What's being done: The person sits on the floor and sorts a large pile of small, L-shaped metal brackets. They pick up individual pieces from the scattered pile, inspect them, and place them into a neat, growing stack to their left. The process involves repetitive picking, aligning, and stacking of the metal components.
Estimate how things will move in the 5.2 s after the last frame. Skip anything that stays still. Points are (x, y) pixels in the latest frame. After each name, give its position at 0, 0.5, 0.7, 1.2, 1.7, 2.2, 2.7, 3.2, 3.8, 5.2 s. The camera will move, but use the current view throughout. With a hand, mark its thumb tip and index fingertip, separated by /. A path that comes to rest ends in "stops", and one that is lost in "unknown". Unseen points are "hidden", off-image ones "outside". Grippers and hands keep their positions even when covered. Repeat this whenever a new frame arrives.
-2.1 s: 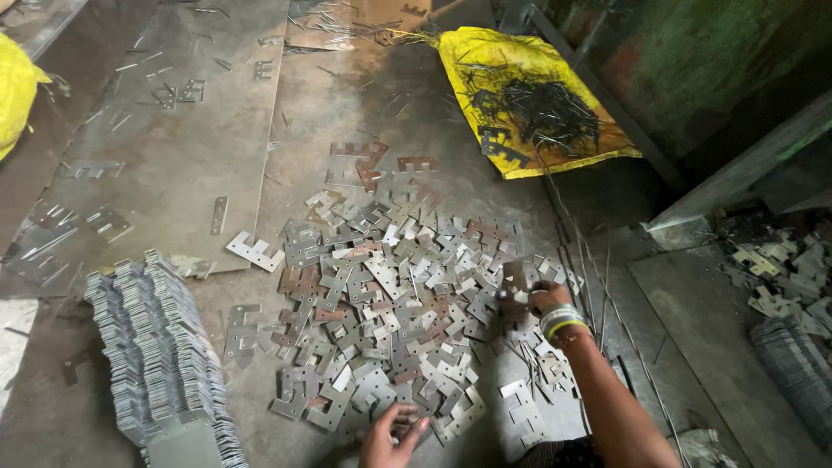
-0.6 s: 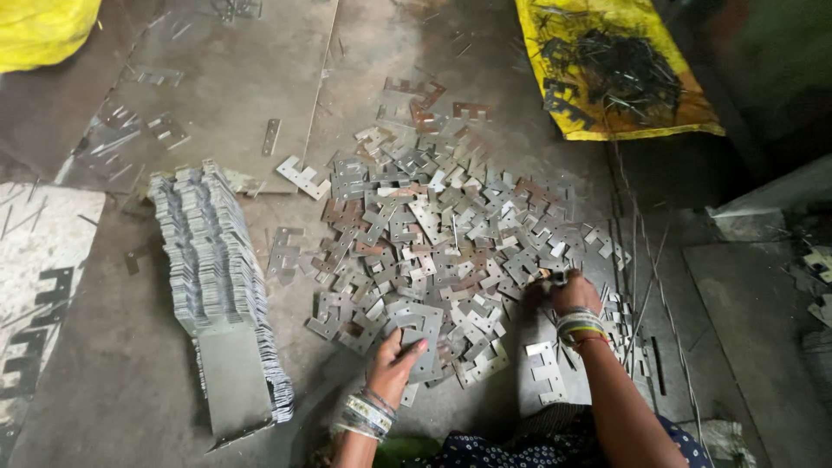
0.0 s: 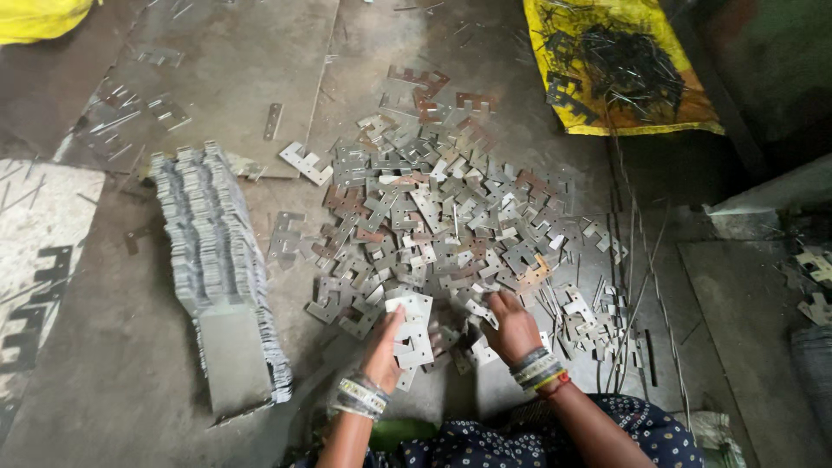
handful of E-shaped metal plates: (411, 330) (391, 320) (392, 329) (373, 325) (390, 346) (401, 341) (390, 336) (387, 335) (365, 343) (382, 343)
left hand: (400, 312)/(408, 310) (376, 306)/(392, 298) (362, 307)/(399, 302) (354, 313)/(372, 300) (377, 323)/(393, 317) (379, 314)/(415, 317) (362, 312)/(388, 306) (358, 309)/(390, 305) (320, 317)/(365, 311) (341, 318)/(375, 305)
right hand: (481, 322)/(486, 298) (490, 337)/(486, 325) (446, 302)/(448, 284) (476, 331)/(472, 317) (471, 315)/(475, 306) (472, 327)/(476, 308) (478, 322)/(484, 296) (456, 340)/(453, 320) (465, 367)/(460, 349) (505, 368)/(497, 350)

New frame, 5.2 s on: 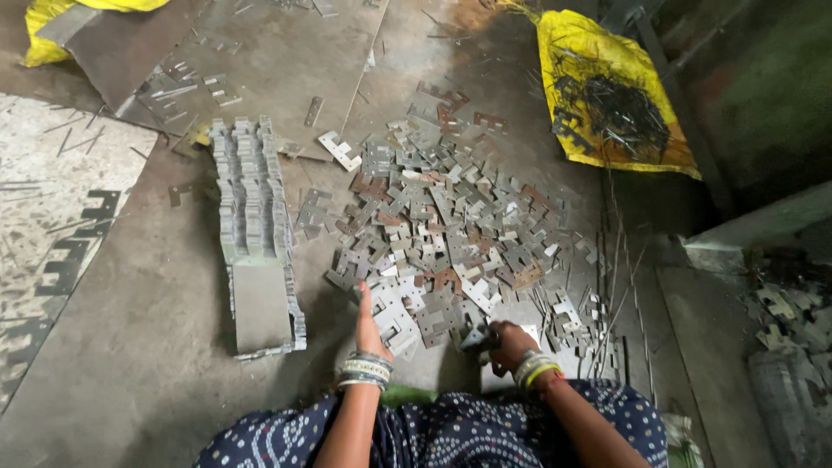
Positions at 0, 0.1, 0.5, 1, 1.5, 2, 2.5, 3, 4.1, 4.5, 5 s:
handful of E-shaped metal plates: (393, 317) (392, 315) (385, 304) (385, 299) (397, 301) (399, 298) (400, 318) (399, 321) (398, 338) (389, 322) (387, 325)
left hand: (361, 289)/(388, 285) (359, 284)/(384, 278) (355, 282)/(378, 274) (351, 280)/(373, 275) (371, 273)/(391, 272) (379, 272)/(405, 277) (390, 284)/(393, 280) (393, 287)/(398, 281) (394, 303)/(394, 299) (347, 291)/(387, 289) (358, 290)/(398, 300)
right hand: (496, 355)/(490, 340) (493, 342)/(493, 333) (512, 210)/(508, 199) (487, 203)/(481, 190) (471, 259)/(459, 247) (451, 298)/(450, 279) (449, 326)/(456, 296) (443, 332)/(452, 304) (446, 296)/(448, 289) (429, 307)/(433, 298) (444, 309)/(450, 285)

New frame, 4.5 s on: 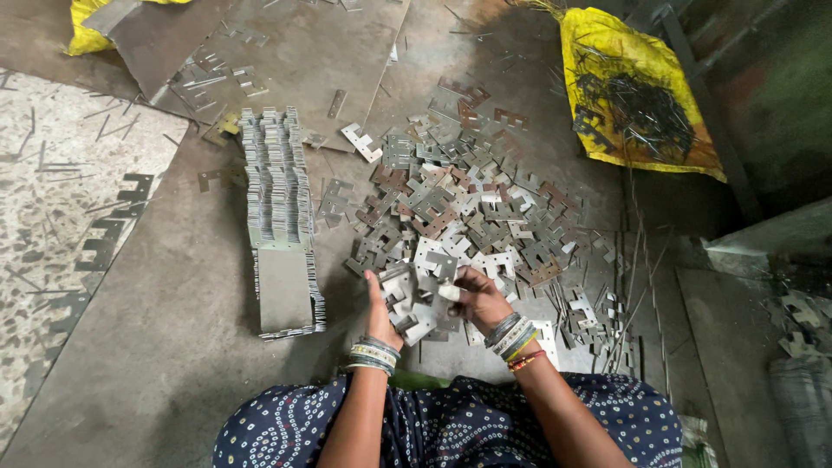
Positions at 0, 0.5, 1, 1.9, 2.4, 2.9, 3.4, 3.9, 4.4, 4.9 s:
handful of E-shaped metal plates: (407, 307) (406, 308) (404, 310) (398, 304) (401, 305) (401, 304) (396, 304) (384, 295) (396, 293) (398, 296)
shiny E-shaped metal plate: hidden hidden hidden (441, 250) (432, 265) (431, 266) (443, 264) (342, 23) hidden hidden
left hand: (368, 274)/(405, 275) (378, 273)/(417, 285) (383, 279)/(402, 279) (376, 273)/(396, 272) (392, 278)/(398, 273) (410, 289)/(396, 270) (404, 286)/(391, 270) (379, 268)/(369, 273) (374, 265)/(392, 271) (381, 263)/(389, 262)
right hand: (448, 292)/(452, 284) (462, 296)/(467, 274) (463, 296)/(462, 282) (463, 272)/(463, 263) (454, 277)/(452, 266) (451, 278)/(449, 269) (460, 281)/(454, 269) (330, 120)/(320, 103) (491, 232)/(489, 224) (456, 277)/(460, 256)

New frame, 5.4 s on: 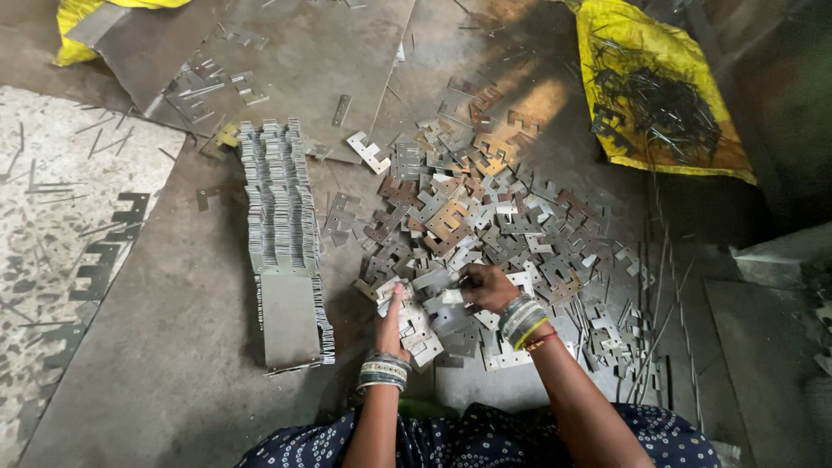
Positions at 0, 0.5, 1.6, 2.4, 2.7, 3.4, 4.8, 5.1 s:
left hand: (396, 292)/(403, 293) (399, 293)/(421, 298) (399, 296)/(405, 289) (394, 292)/(396, 283) (407, 295)/(401, 293) (402, 290)/(408, 288) (394, 283)/(413, 283) (409, 290)/(427, 292)
right hand: (460, 295)/(462, 283) (480, 306)/(484, 295) (463, 260)/(450, 238) (462, 262)/(457, 250) (463, 261)/(448, 245) (443, 258)/(458, 237) (484, 263)/(475, 248) (475, 265)/(487, 254)

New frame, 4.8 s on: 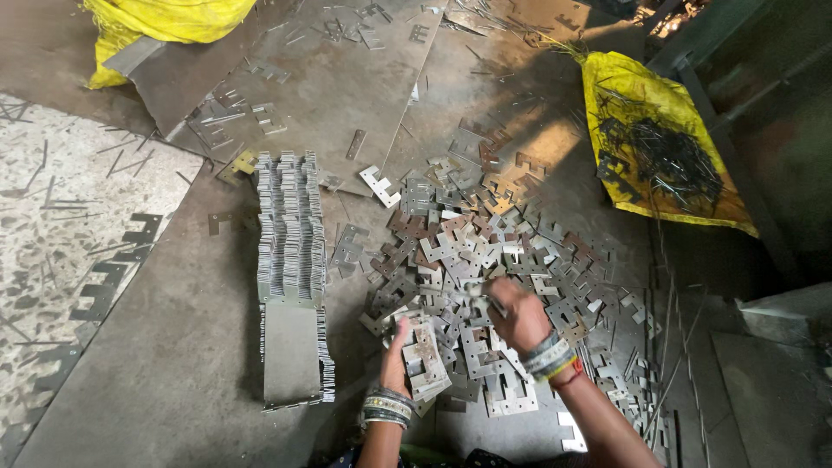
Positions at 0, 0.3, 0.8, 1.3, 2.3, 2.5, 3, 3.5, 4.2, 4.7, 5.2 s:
handful of E-shaped metal plates: (421, 358) (426, 361) (426, 357) (422, 359) (405, 340) (413, 351) (430, 359) (426, 356) stops
left hand: (401, 320)/(419, 320) (416, 328)/(432, 330) (400, 324)/(414, 323) (414, 332)/(424, 331) (398, 320)/(404, 318) (410, 330)/(415, 327) (421, 332)/(426, 328) (419, 332)/(429, 331) (421, 327)/(432, 327) (410, 325)/(428, 326) (403, 322)/(422, 322)
right hand: (493, 305)/(485, 290) (481, 305)/(494, 294) (478, 318)/(482, 307) (498, 351)/(493, 340) (520, 267)/(517, 252) (542, 340)/(537, 325) (515, 338)/(515, 328) (517, 311)/(505, 293) (506, 324)/(506, 307) (506, 298)/(508, 278) (508, 306)/(509, 290)

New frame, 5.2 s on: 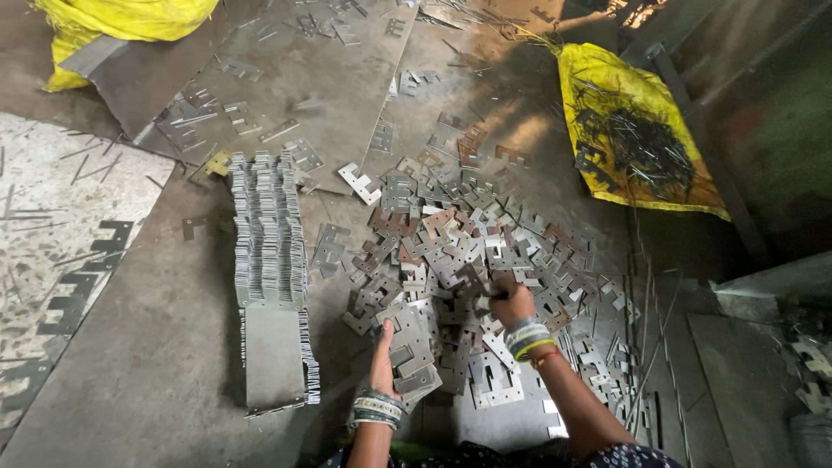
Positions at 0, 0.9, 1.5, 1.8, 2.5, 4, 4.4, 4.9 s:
handful of E-shaped metal plates: (410, 351) (405, 353) (405, 354) (407, 355) (291, 323) (283, 351) stops
left hand: (385, 323)/(405, 321) (386, 325)/(405, 325) (391, 328)/(399, 321) (390, 328)/(397, 316) (296, 349)/(299, 314) (292, 364)/(270, 307) (292, 363)/(272, 308) (290, 367)/(277, 314)
right hand: (491, 299)/(491, 283) (476, 326)/(464, 316) (476, 332)/(475, 315) (441, 324)/(435, 309) (331, 340)/(338, 323) (359, 377)/(357, 362) (318, 411)/(317, 387) (311, 379)/(332, 340)

